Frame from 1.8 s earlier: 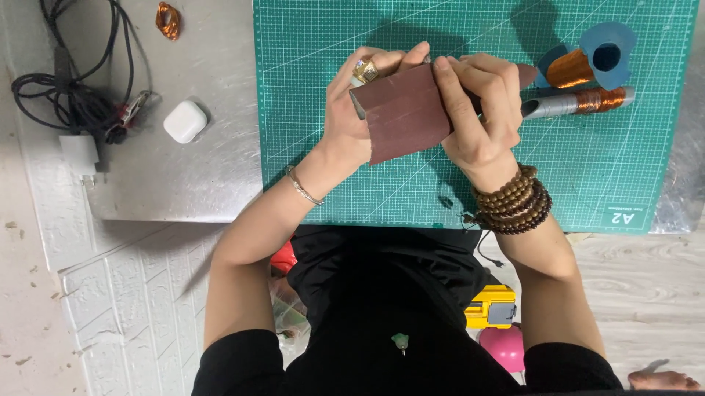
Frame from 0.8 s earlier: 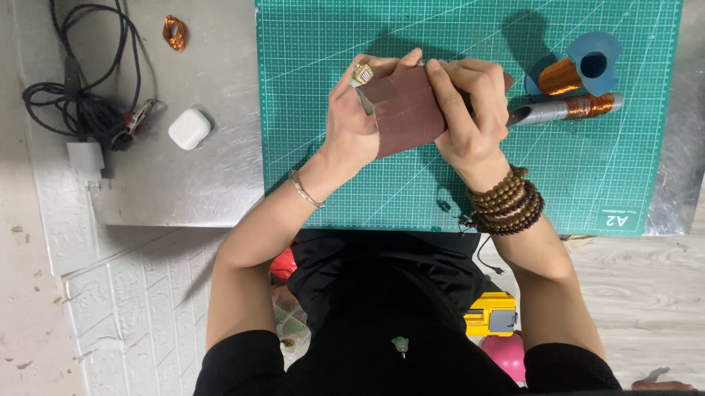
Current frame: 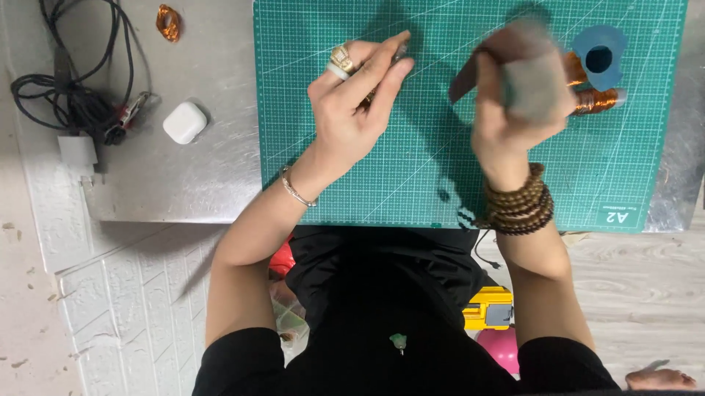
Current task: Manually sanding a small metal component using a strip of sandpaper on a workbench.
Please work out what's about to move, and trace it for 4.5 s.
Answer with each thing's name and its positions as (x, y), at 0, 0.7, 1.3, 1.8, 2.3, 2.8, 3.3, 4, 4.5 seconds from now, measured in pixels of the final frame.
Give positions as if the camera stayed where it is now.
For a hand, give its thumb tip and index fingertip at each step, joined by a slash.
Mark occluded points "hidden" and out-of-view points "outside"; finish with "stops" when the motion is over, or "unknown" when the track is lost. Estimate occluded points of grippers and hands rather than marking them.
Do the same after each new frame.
folded reddish-brown sandpaper strip: (509, 64) (466, 80) (463, 56) (448, 57) (455, 60) (459, 56) (413, 112) (445, 94) (454, 60)
small metal component with copper winding: (388, 66) (394, 65) (395, 77) (383, 76) (386, 60) (397, 66) (421, 68) (417, 71) (413, 74)
left hand: (405, 63)/(403, 42) (411, 60)/(411, 40) (429, 69)/(417, 77) (418, 63)/(414, 67) (408, 53)/(411, 57) (411, 62)/(423, 76) (417, 89)/(424, 63) (417, 88)/(417, 111) (418, 77)/(427, 77)
right hand: (492, 50)/(492, 44) (453, 72)/(449, 75) (437, 62)/(437, 65) (420, 75)/(420, 65) (431, 67)/(419, 69) (434, 64)/(427, 88) (452, 68)/(444, 56) (444, 77)/(449, 76) (438, 64)/(439, 69)

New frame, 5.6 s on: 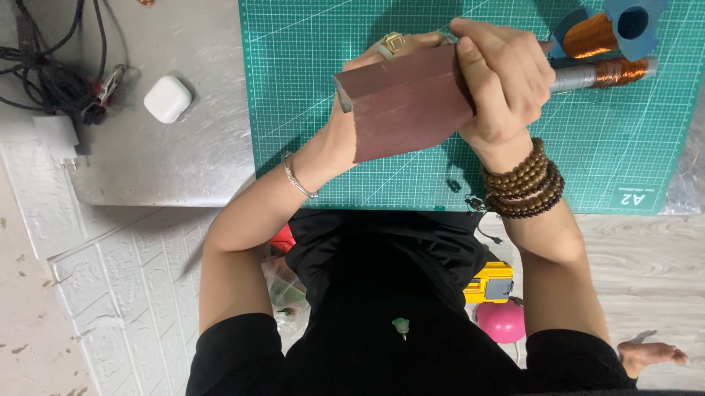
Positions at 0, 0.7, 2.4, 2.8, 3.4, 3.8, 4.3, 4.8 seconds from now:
folded reddish-brown sandpaper strip: (424, 95) (441, 72) (428, 83) (429, 82) (423, 81) (429, 73) (530, 32) (471, 73)
small metal component with copper winding: (443, 40) hidden (437, 29) (435, 29) (431, 28) (429, 25) (397, 48) (393, 52)
left hand: (419, 85)/(424, 74) (409, 61)/(427, 56) (436, 74)/(437, 26) (422, 54)/(437, 36) (419, 55)/(431, 33) (418, 50)/(427, 32) (422, 40)/(423, 26) (415, 42)/(425, 41)
right hand: (468, 50)/(462, 41) (482, 39)/(476, 23) (458, 40)/(457, 27) (454, 42)/(455, 28) (453, 37)/(453, 25) (459, 33)/(460, 16) (493, 28)/(489, 28) (467, 41)/(472, 0)

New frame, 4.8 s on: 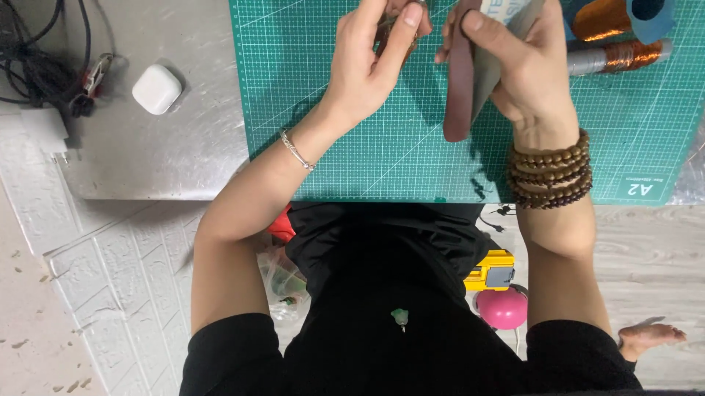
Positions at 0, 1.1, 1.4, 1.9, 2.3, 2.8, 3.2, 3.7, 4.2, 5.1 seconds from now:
folded reddish-brown sandpaper strip: (476, 49) outside outside outside outside outside outside (437, 30) (433, 40) (425, 32)
small metal component with copper winding: (391, 26) (403, 33) (404, 36) (402, 34) (395, 19) (414, 21) (424, 18) hidden hidden hidden
left hand: (415, 14)/(426, 13) (438, 24)/(423, 35) (440, 27)/(419, 42) (434, 27)/(416, 39) (416, 9)/(435, 10) (426, 21)/(444, 17) (425, 16)/(435, 34) (412, 42)/(423, 46) (429, 45)/(432, 15) (432, 32)/(430, 2)
right hand: (472, 14)/outside (452, 8)/(453, 6) (448, 10)/(451, 8) (446, 12)/(445, 9) outside/(456, 6) outside/(454, 23) (463, 0)/(452, 26) (461, 7)/outside (464, 1)/outside (456, 5)/outside

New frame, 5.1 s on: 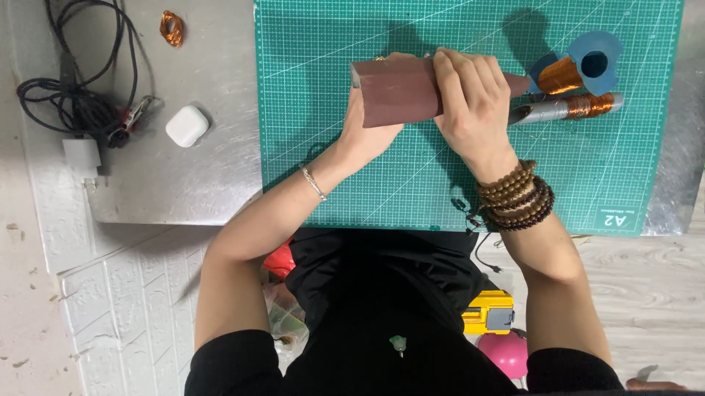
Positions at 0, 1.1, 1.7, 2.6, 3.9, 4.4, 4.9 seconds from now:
folded reddish-brown sandpaper strip: (416, 89) (473, 88) (465, 78) (419, 111) (488, 18) (597, 8) (602, 10)
small metal component with copper winding: hidden (396, 75) (399, 79) hidden outside (476, 31) (479, 44)
left hand: (422, 89)/(420, 67) (406, 69)/(411, 69) (408, 73)/(419, 63) (381, 80)/(409, 77) (408, 31)/outside (463, 59)/(472, 5) (459, 69)/(475, 20)
right hand: (439, 70)/(437, 55) (475, 67)/(470, 54) (452, 64)/(440, 77) (455, 81)/(449, 59) (502, 17)/outside (512, 31)/(507, 38) (525, 31)/(519, 49)

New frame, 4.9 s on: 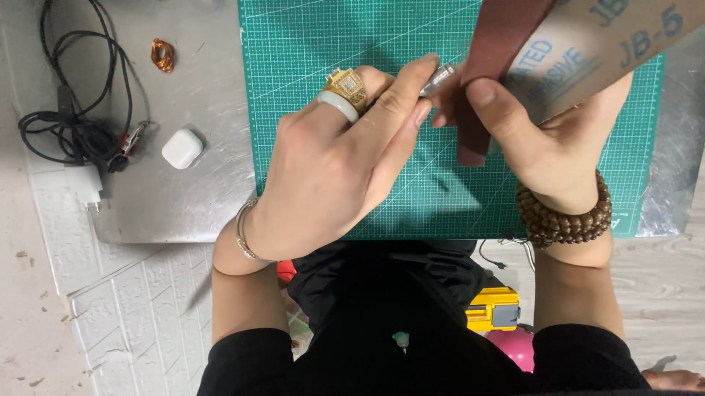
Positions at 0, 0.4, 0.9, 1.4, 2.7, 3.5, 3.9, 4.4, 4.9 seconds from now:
folded reddish-brown sandpaper strip: (540, 55) (523, 51) (530, 61) (465, 108) (411, 63) (556, 41) (572, 69) (571, 94) (430, 130)
small metal component with copper winding: (433, 84) (437, 83) (432, 76) hidden hidden (413, 48) (437, 69) (441, 67) (451, 51)
left hand: (417, 105)/(425, 63) (422, 108)/(429, 62) (424, 99)/(425, 53) (414, 89)/(422, 52) (400, 96)/(400, 135) (418, 64)/(425, 10) (433, 88)/(451, 30) (437, 87)/(452, 34) (427, 104)/(436, 46)
right hand: (470, 75)/(470, 88) (471, 74)/(456, 81) (470, 75)/(546, 43) (466, 90)/(467, 55) (483, 77)/(455, 44) (504, 60)/(474, 92) (492, 64)/(506, 75) (480, 64)/(501, 32) (480, 58)/(482, 37)

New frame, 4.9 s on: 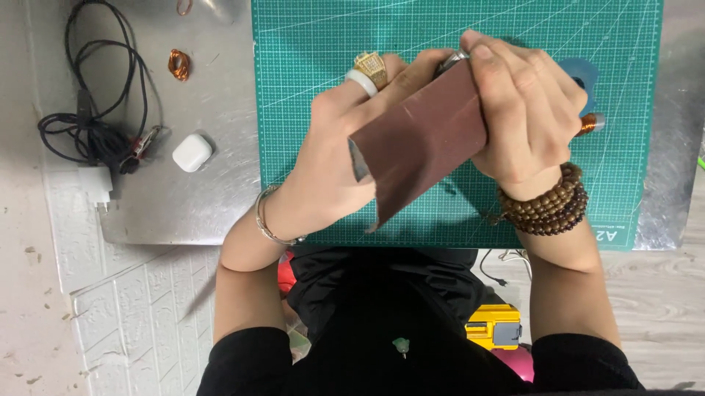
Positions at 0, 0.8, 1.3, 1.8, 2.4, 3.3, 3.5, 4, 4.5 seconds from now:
folded reddish-brown sandpaper strip: (430, 132) (421, 116) (446, 150) (505, 136) (583, 67) (558, 55) (549, 52) (551, 61) (456, 109)
small metal component with copper winding: (449, 62) (451, 51) (441, 89) (413, 94) (426, 112) (424, 83) (428, 80) (429, 74) (452, 47)
left hand: (427, 110)/(436, 57) (361, 98)/(411, 78) (431, 99)/(449, 83) (421, 94)/(444, 111) (437, 96)/(435, 148) (443, 85)/(448, 71) (437, 88)/(455, 52) (435, 85)/(455, 56) (423, 96)/(450, 64)
right hand: (475, 67)/(477, 48) (438, 41)/(467, 44) (465, 76)/(475, 59) (509, 56)/(488, 45) (512, 53)/(466, 89) (498, 69)/(484, 81) (497, 52)/(487, 74) (468, 47)/(466, 88) (486, 56)/(477, 45)

